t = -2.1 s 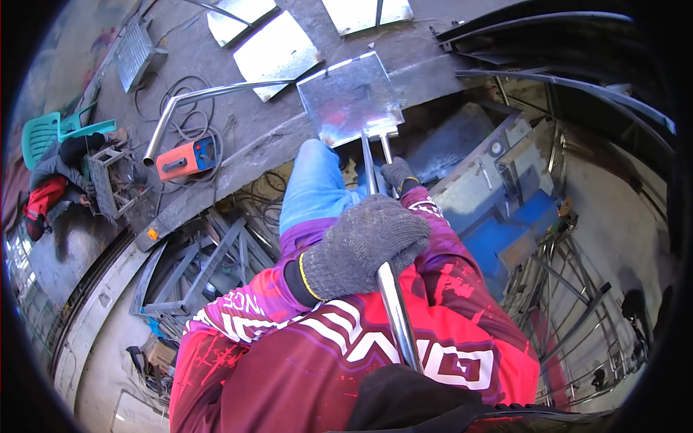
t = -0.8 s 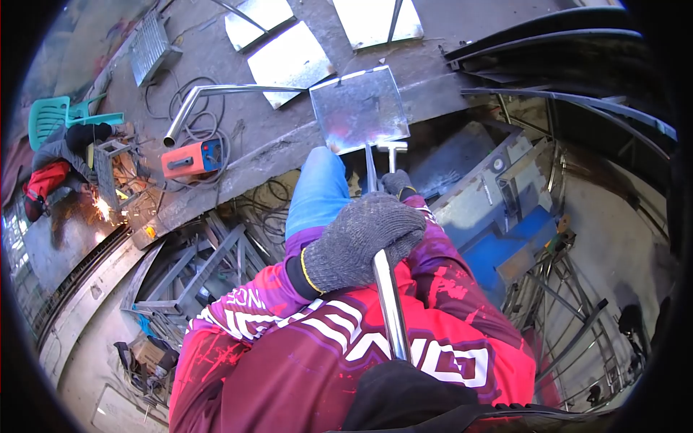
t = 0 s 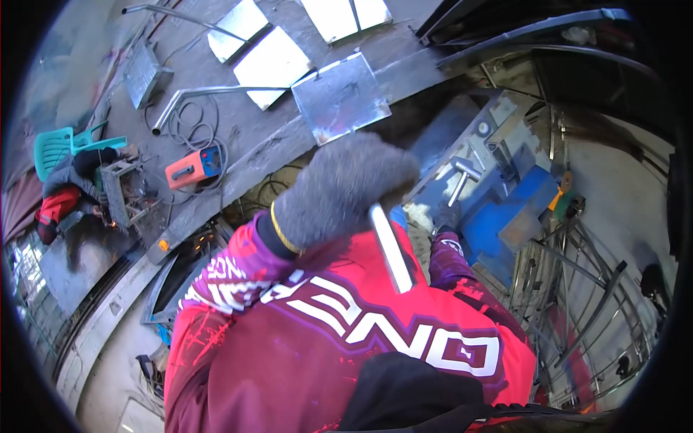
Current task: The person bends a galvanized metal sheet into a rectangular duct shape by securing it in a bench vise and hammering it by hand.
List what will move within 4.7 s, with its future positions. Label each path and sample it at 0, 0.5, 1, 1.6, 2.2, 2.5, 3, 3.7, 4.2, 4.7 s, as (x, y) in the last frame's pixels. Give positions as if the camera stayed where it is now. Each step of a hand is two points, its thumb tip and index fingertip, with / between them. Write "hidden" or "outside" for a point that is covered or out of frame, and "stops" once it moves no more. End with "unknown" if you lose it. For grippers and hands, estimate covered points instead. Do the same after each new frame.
long-handled metal dustpan: (341, 99) (326, 123) (253, 164) (227, 156) (235, 135) (249, 132) (343, 122) (408, 121) (375, 101) (370, 97)
steel T-shaped hammer: (461, 180) (455, 189) (440, 193) (398, 205) (398, 205) (398, 205) (456, 188) (357, 174) (348, 156) (353, 150)
left hand: (391, 198)/(404, 177) (397, 171)/(402, 160) (345, 199)/(358, 169) (267, 179)/(262, 164) (296, 181)/(296, 168) (308, 213)/(294, 164) (329, 264)/(342, 245) (364, 236)/(378, 227) (360, 256)/(379, 229) (363, 257)/(383, 227)
right hand: (441, 199)/(444, 197) (464, 181)/(466, 177) (312, 290)/(294, 262) (297, 307)/(291, 293) (294, 305)/(291, 299) (281, 289)/(264, 272) (432, 210)/(445, 212) (369, 193)/(373, 190) (349, 166)/(356, 165) (353, 162)/(361, 160)

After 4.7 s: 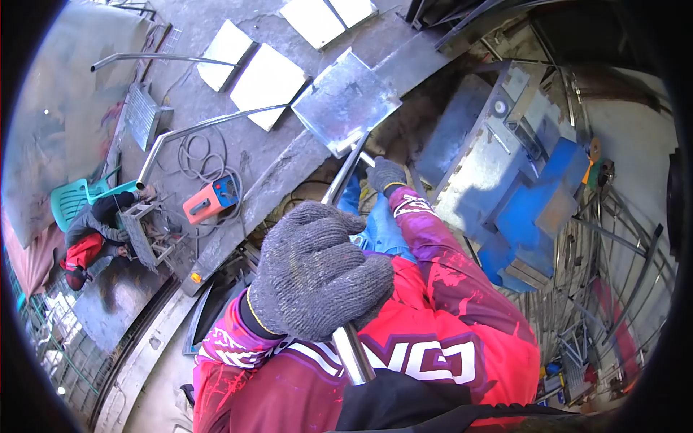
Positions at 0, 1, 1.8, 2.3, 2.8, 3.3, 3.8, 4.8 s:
long-handled metal dustpan: (345, 103) (351, 103) (374, 95) (368, 73) (378, 69) (346, 106) (275, 153) (247, 163)
steel T-shaped hammer: (365, 157) (379, 163) (378, 152) (437, 197) (488, 179) (484, 188) stops
left hand: (370, 303)/(387, 268) (409, 289)/(422, 260) (416, 259)/(436, 243) (456, 206)/(472, 176) (470, 187)/(485, 168) (350, 171)/(338, 139) (304, 233)/(306, 231) (296, 203)/(298, 203)
right hand: (367, 170)/(376, 166) (391, 174)/(396, 168) (394, 162)/(397, 156) (450, 186)/(455, 185) (481, 199)/(485, 201) (642, 285)/(623, 138) (449, 220)/(456, 180) (377, 335)/(384, 325)

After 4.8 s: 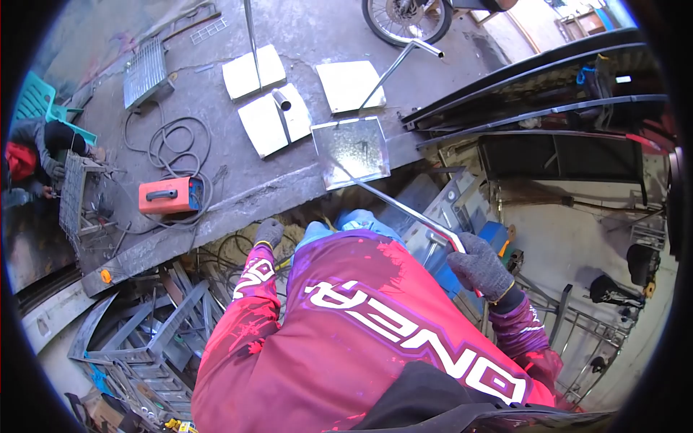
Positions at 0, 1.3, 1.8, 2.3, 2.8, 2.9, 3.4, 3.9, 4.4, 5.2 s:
long-handled metal dustpan: (351, 153) (322, 3) (329, 36) (327, 38) (332, 42) stops
left hand: (281, 225)/(279, 227) (304, 222)/(305, 225) (323, 247)/(327, 252) (314, 210)/(315, 213) (316, 232)/(318, 238) (315, 231)/(319, 236) (315, 217)/(316, 221) (302, 197)/(304, 201) (291, 232)/(291, 236) (298, 219)/(299, 225)
right hand: (455, 259)/(454, 255) outside/(453, 0) (384, 28)/(389, 34) (389, 36)/(392, 43) (389, 15)/(391, 21) (388, 10)/(389, 16) (412, 28)/(411, 32) (429, 91)/(430, 89) (423, 171)/(428, 180) (430, 178)/(435, 183)

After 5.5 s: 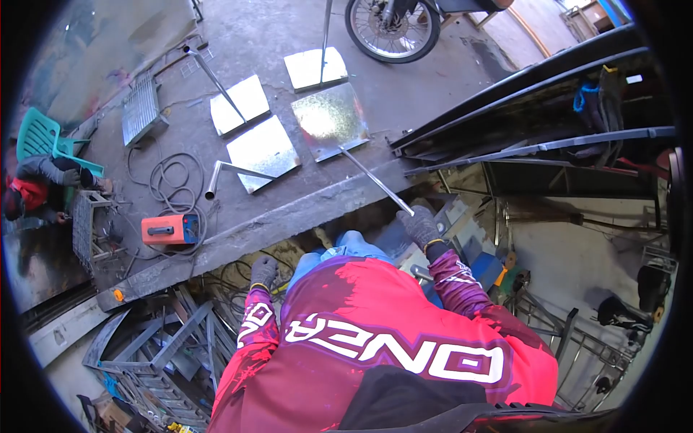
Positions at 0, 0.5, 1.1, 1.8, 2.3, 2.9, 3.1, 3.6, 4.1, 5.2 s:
long-handled metal dustpan: (331, 121) (333, 121) (338, 120) (335, 144) (351, 164) (346, 142) (357, 156) (343, 181) (360, 191) (355, 206)
left hand: (274, 259)/(276, 262) (275, 259)/(277, 262) (288, 249)/(288, 252) (317, 189)/(300, 183) (326, 211)/(323, 197) (317, 221)/(312, 196) (315, 234)/(319, 204) (324, 226)/(320, 220) (321, 236)/(318, 231) (312, 252)/(309, 246)
right hand: (398, 212)/(408, 218) (400, 228)/(408, 231) (398, 212)/(406, 216) (499, 306)/(498, 292) (600, 351)/(605, 321) (544, 297)/(505, 315) (582, 275)/(548, 301) (481, 215)/(463, 245) (530, 224)/(509, 256) (549, 302)/(530, 317)

